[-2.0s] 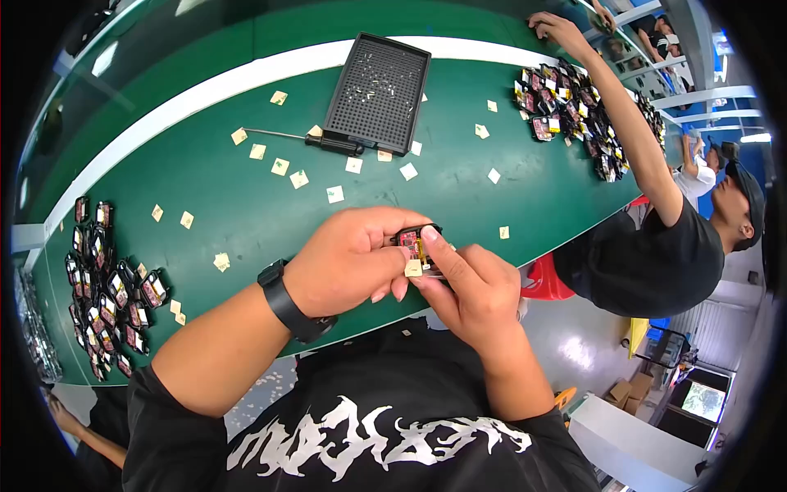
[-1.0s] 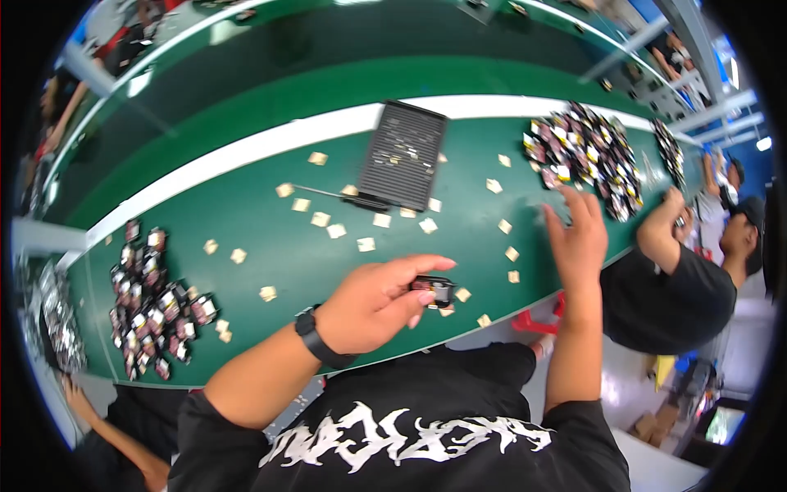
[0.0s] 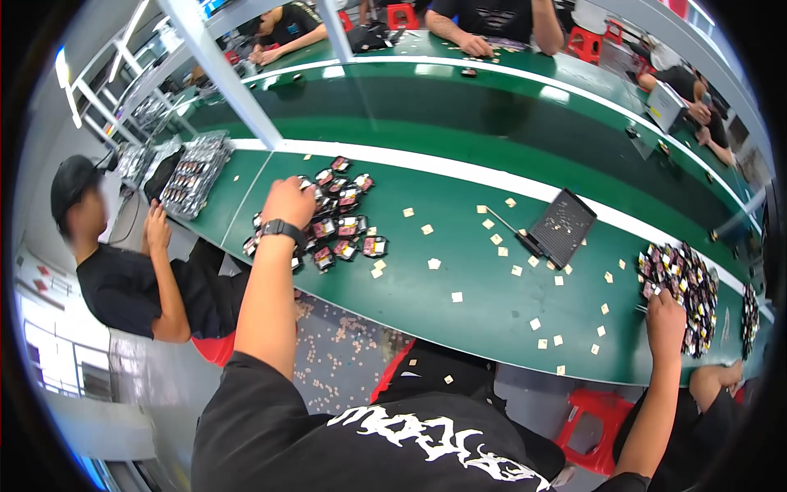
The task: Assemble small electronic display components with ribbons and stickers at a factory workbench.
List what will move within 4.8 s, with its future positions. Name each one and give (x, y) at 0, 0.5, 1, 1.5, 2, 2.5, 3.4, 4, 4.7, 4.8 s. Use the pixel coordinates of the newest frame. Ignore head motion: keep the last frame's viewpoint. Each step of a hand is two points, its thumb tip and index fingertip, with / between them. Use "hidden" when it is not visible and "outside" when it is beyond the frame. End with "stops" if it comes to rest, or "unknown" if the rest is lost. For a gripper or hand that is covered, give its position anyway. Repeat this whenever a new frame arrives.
small black electronic module: (653, 293) (569, 301) (559, 292) (555, 293) (559, 289) (557, 288) (556, 292) (560, 299) stops
metal tweezers: (641, 309) (547, 347) (571, 327) (551, 352) (565, 325) (570, 326) (579, 327) (585, 317) (622, 325) (627, 326)
small yellow sticker backing: hidden hidden hidden hidden hidden hidden (579, 310) (588, 296) hidden hidden
left hand: (310, 189)/(299, 189) (557, 302)/(562, 307) (548, 306)/(557, 298) (543, 310)/(556, 303) (549, 307)/(561, 304) (552, 305)/(562, 306) (547, 313)/(559, 309) (547, 320)/(562, 319) (539, 314)/(549, 306) (540, 312)/(552, 303)
right hand: (656, 305)/(655, 306) (563, 331)/(566, 320) (561, 332)/(558, 338) (552, 318)/(554, 326) (555, 318)/(557, 327) (559, 324)/(567, 328) (557, 317)/(557, 319) (557, 313)/(565, 315) (637, 314)/(654, 319) (637, 316)/(651, 321)

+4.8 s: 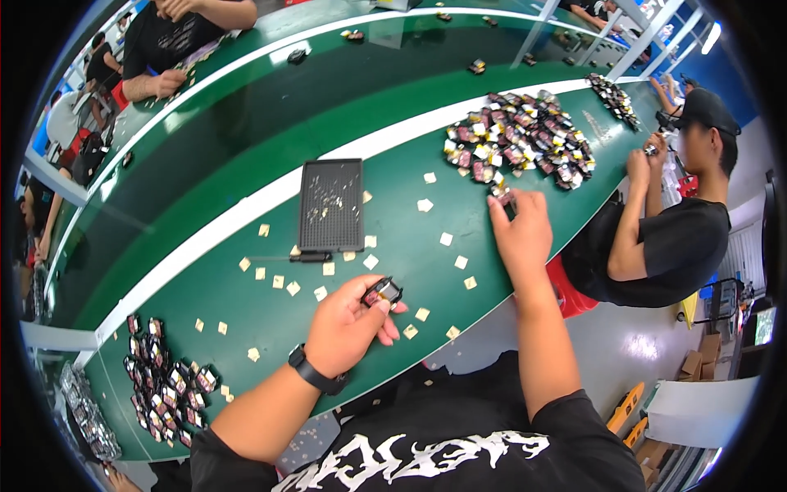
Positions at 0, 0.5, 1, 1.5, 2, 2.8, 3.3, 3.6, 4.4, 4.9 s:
small black electronic module: (382, 294) (383, 293) (388, 298) (386, 288) (383, 287) (391, 299) (390, 300) (392, 301) (400, 310) (395, 310)
small black electronic module: (503, 196) (489, 193) (489, 197) (445, 267) (409, 313) (420, 314) stops
metal tweezers: (491, 227) (516, 208) (517, 211) (481, 265) (432, 330) (441, 323) (447, 319) (417, 322) (401, 327) (397, 334)
small yellow sticker backing: hidden hidden hidden (475, 279) (412, 334) (446, 332) hidden hidden hidden hidden
left hand: (385, 304)/(390, 281) (374, 311)/(390, 275) (373, 319)/(395, 281) (374, 297)/(395, 272) (366, 278)/(391, 271) (377, 288)/(403, 285) (372, 289)/(403, 284) (373, 290)/(405, 284) (378, 296)/(411, 294) (376, 295)/(407, 294)
right hand: (494, 204)/(514, 195) (493, 210)/(507, 201) (491, 207)/(505, 205) (455, 284)/(472, 276) (427, 332)/(435, 319) (440, 345)/(459, 337) (446, 327)/(445, 316) (445, 325)/(436, 310) (432, 329)/(419, 312) (431, 336)/(417, 318)

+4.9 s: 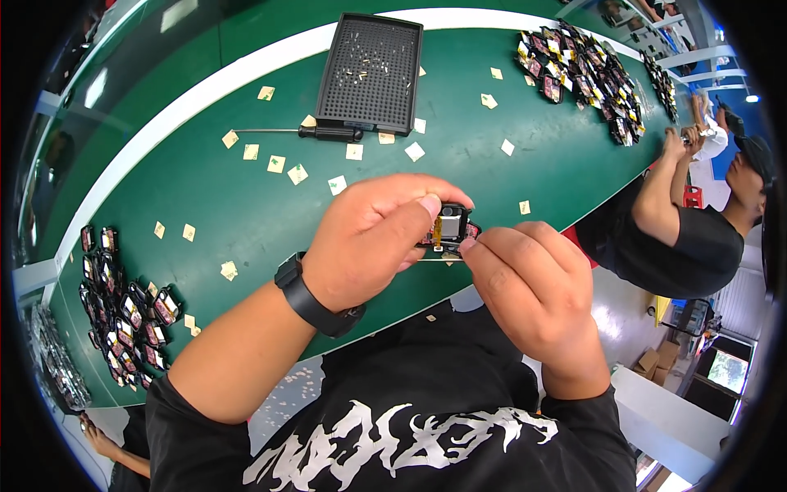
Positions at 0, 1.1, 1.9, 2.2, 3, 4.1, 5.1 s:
small black electronic module: (446, 226) (444, 234) (445, 225) (446, 226) (446, 218) (112, 329) hidden
small black electronic module: (472, 232) (472, 232) (472, 232) (472, 232) (472, 232) (463, 221) (414, 221)
metal tweezers: (443, 260) (443, 267) (453, 254) (488, 247) (510, 271) hidden (471, 261)
left hand: (426, 200)/(463, 207) (433, 207)/(461, 221) (444, 235)/(461, 200) (444, 230)/(461, 201) (431, 229)/(460, 189) (115, 328)/(108, 328) (418, 232)/(423, 199)
right hand: (486, 270)/(479, 243) (487, 281)/(486, 254) (494, 274)/(493, 248) (515, 264)/(518, 248) (477, 277)/(500, 241) (456, 228)/(481, 200) (443, 277)/(464, 232)

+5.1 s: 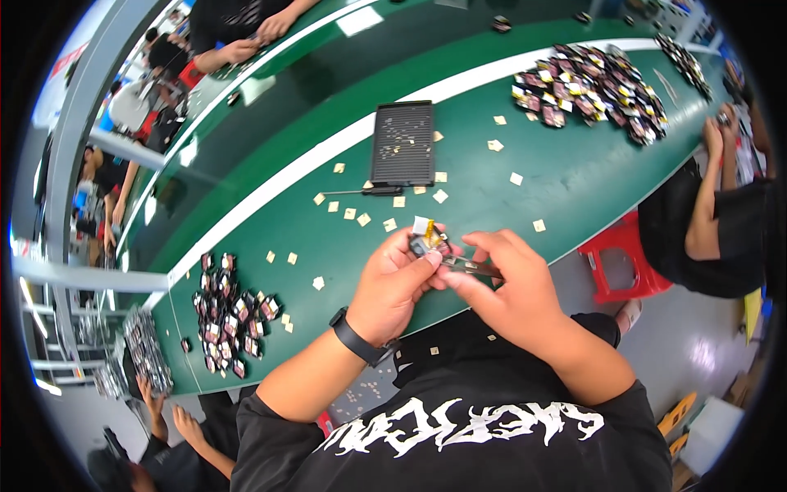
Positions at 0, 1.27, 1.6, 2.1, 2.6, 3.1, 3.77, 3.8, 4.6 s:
small black electronic module: (428, 240) (440, 257) (444, 255) (439, 255) (434, 259) (436, 264) (434, 270) stops
metal tweezers: (475, 267) (477, 278) (474, 260) (475, 255) (488, 260) (480, 271) (473, 249) stops
small yellow sticker backing: hidden hidden hidden (464, 236) (482, 242) (458, 259) hidden hidden hidden
left hand: (433, 248)/(444, 227) (439, 275)/(440, 244) (441, 270)/(445, 244) (438, 269)/(446, 245) (429, 271)/(439, 245) (439, 280)/(441, 250) (433, 286)/(440, 258) stops
right hand: (452, 278)/(469, 246) (458, 279)/(471, 284) (459, 276)/(474, 280) (473, 268)/(488, 254) (455, 269)/(458, 264) (450, 274)/(446, 260) (439, 268)/(453, 258) (437, 274)/(450, 264) (436, 267)/(452, 271)

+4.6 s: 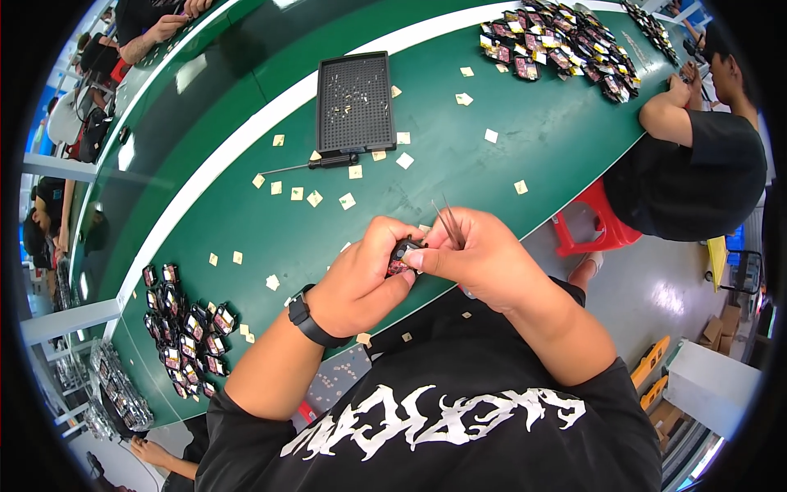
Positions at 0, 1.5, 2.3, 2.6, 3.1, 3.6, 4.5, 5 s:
small black electronic module: (405, 256) (381, 200) (159, 326) hidden hidden hidden hidden hidden
small black electronic module: (525, 69) hidden (541, 90) (548, 120) (409, 223) (388, 227) (386, 218) (399, 224)
metal tweezers: (450, 226) hidden hidden hidden (442, 280) (438, 266) (430, 240) (439, 242)
left hand: (405, 273)/(413, 234) (382, 223)/(365, 202) (154, 325)/(161, 330) (143, 326)/(141, 332) (398, 213)/(422, 186) (400, 246)/(396, 187) (391, 238)/(390, 186) (390, 238)/(404, 194)
right hand: (413, 248)/(431, 250) (528, 76)/(536, 60) (551, 96)/(544, 79) (557, 134)/(553, 117) (456, 244)/(438, 231) (445, 226)/(481, 271) (438, 241)/(434, 232) (412, 237)/(431, 235)

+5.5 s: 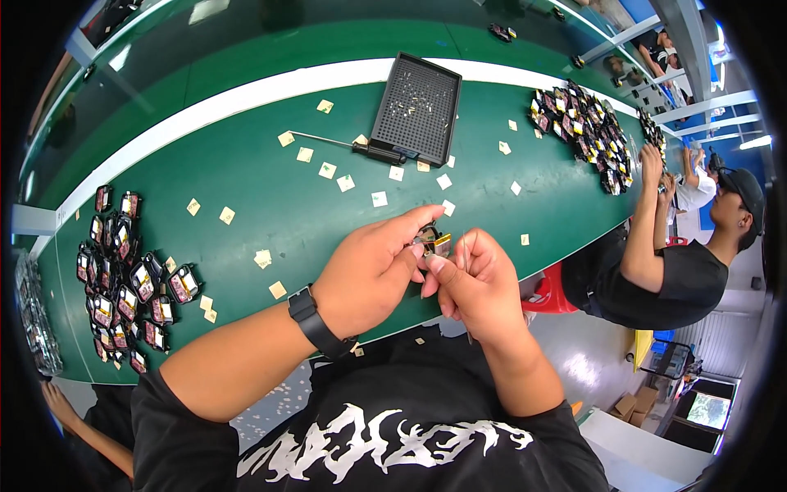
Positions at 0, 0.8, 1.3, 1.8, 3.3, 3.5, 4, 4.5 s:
metal tweezers: (467, 262) (480, 308) (478, 261) (473, 257) (474, 255) (473, 253) (474, 240) (479, 255)
small yellow sticker backing: hidden (482, 225) (459, 240) (462, 238) (461, 232) (459, 227) (457, 217) (458, 232)
left hand: (415, 251)/(437, 214) (420, 250)/(435, 220) (417, 251)/(439, 216) (411, 256)/(442, 212) (414, 266)/(438, 207) (411, 266)/(439, 204) (416, 274)/(449, 214) (425, 266)/(444, 236)
right hand: (434, 259)/(456, 264) (471, 249)/(491, 241) (446, 271)/(449, 237) (440, 271)/(442, 250) (440, 255)/(444, 247) (437, 253)/(439, 249) (427, 257)/(443, 248) (449, 252)/(443, 254)

